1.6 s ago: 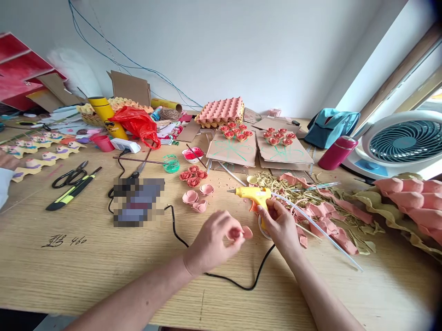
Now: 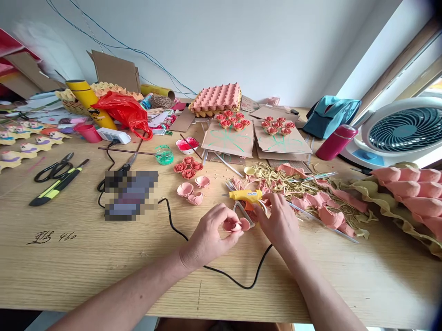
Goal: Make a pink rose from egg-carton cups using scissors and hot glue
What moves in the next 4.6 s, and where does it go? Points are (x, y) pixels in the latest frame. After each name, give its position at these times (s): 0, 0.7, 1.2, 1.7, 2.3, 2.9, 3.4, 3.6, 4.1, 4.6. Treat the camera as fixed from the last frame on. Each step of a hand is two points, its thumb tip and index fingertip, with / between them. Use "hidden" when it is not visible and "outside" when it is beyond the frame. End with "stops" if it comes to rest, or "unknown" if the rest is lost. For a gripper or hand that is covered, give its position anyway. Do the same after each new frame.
pink egg-carton rose in progress: (236, 224) (227, 214) (235, 213) (234, 215) (225, 240) stops
left hand: (236, 228)/(236, 230) (232, 216)/(230, 215) (232, 214)/(236, 213) (233, 218)/(236, 217) (222, 240)/(224, 243) (222, 244)/(226, 242) (220, 242)/(226, 243) (219, 242)/(226, 242) stops
right hand: (256, 204)/(260, 203) (241, 221)/(232, 217) (242, 217)/(237, 214) (241, 220)/(239, 217) (230, 240)/(228, 240) (231, 243)/(229, 245) (229, 244)/(229, 246) stops

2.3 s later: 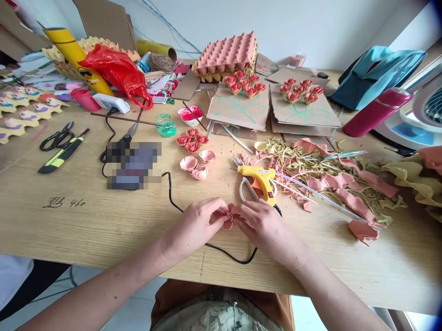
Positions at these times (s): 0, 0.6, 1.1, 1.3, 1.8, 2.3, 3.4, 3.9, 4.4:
left hand: (226, 217)/(227, 219) (225, 220)/(229, 218) (223, 218)/(229, 219) (222, 218)/(229, 219) (220, 219)/(229, 218) (219, 218)/(228, 218) (217, 210)/(224, 211) (223, 215)/(231, 211) (220, 214)/(225, 214)
right hand: (234, 217)/(231, 217) (235, 220)/(232, 222) (232, 221)/(232, 223) (231, 220)/(232, 223) (231, 219)/(232, 224) (230, 219)/(232, 224) (261, 194)/(256, 197) (236, 216)/(231, 212) (227, 216)/(226, 219)

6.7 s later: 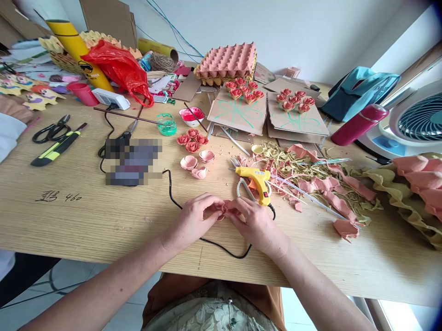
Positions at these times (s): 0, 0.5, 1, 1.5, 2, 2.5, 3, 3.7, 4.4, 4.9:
yellow hot glue gun: (256, 177) (256, 177) (255, 177) (252, 180) (271, 161) (266, 172) (251, 184) (244, 187) stops
pink egg-carton rose in progress: (224, 211) (223, 211) (220, 200) (216, 195) (214, 193) (213, 189) (202, 181) stops
left hand: (219, 212)/(225, 209) (218, 210)/(225, 210) (215, 204)/(219, 202) (215, 199)/(214, 197) (216, 195)/(212, 193) (215, 194)/(211, 190) (203, 187)/(203, 181) (204, 187)/(205, 183) stops
right hand: (228, 212)/(227, 214) (228, 213)/(228, 215) (260, 189)/(267, 186) (256, 191)/(261, 198) (286, 182)/(267, 182) (268, 198)/(255, 191) (261, 194)/(243, 206) (253, 200)/(240, 206) (254, 202)/(242, 207) (254, 202)/(244, 208)

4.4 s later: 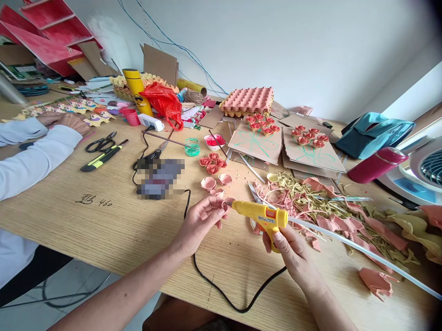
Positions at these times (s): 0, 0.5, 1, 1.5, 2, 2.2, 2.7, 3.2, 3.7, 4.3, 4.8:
pink egg-carton rose in progress: (225, 206) (225, 206) (225, 206) (225, 205) (225, 205) (225, 205) (225, 205) (225, 205) (225, 205) (226, 212) (231, 214)
left hand: (227, 209)/(226, 206) (227, 209)/(226, 206) (227, 209)/(226, 206) (226, 209)/(226, 205) (227, 209)/(226, 206) (227, 209)/(226, 207) (227, 209)/(226, 206) (226, 209)/(226, 206) (226, 208)/(225, 206) (235, 218)/(230, 213) (233, 221)/(232, 213)
right hand: (274, 232)/(260, 236) (274, 232)/(262, 237) (273, 231)/(261, 236) (273, 232)/(262, 238) (273, 232)/(266, 245) (273, 232)/(267, 246) (273, 233)/(267, 246) (275, 232)/(266, 242) (278, 226)/(260, 231) (271, 235)/(253, 225) (275, 231)/(254, 227)

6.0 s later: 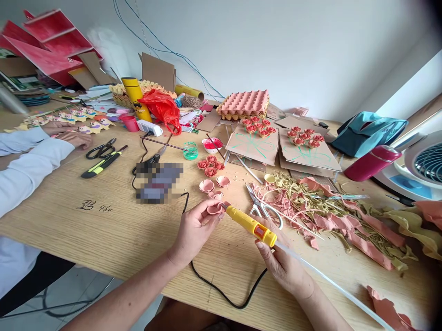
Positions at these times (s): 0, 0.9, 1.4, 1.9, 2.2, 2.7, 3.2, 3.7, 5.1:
yellow hot glue gun: (253, 227) (252, 230) (252, 230) (258, 221) (264, 216) (268, 211) (277, 206) (283, 210) (272, 209)
pink egg-carton rose in progress: (216, 208) (216, 208) (216, 208) (217, 208) (216, 208) (217, 211) (221, 215) (245, 211) (248, 218)
left hand: (226, 215)/(223, 205) (225, 214)/(223, 207) (224, 214)/(223, 207) (223, 214)/(222, 207) (222, 212)/(221, 208) (221, 213)/(220, 212) (224, 216)/(225, 218) (248, 212)/(249, 212) (253, 224)/(252, 219)
right hand: (257, 243)/(247, 221) (256, 245)/(252, 218) (257, 246)/(249, 221) (262, 233)/(256, 234) (270, 223)/(257, 226) (274, 220)/(262, 229) (273, 216)/(265, 220) (270, 215)/(266, 213) (255, 221)/(255, 216)

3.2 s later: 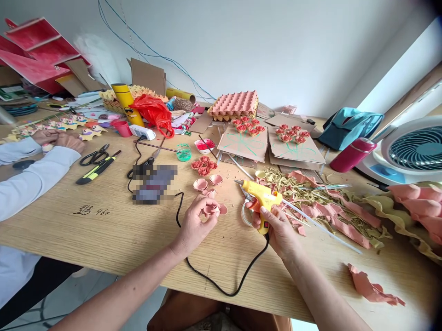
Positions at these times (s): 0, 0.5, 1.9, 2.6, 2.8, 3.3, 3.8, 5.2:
pink egg-carton rose in progress: (214, 210) (236, 205) (239, 211) (241, 215) (243, 214) (245, 214) (242, 215) (239, 209)
left hand: (217, 211)/(218, 212) (239, 205)/(239, 206) (243, 216)/(243, 212) (232, 201)/(230, 207) (221, 189)/(217, 194) (238, 217)/(241, 213) (239, 218)/(243, 217) (237, 213)/(240, 211)
right hand: (260, 207)/(254, 212) (257, 206)/(255, 205) (245, 212)/(245, 209) (243, 215)/(240, 212) (246, 214)/(243, 210) (247, 216)/(245, 214) (246, 216)/(243, 216) (246, 213)/(245, 215)

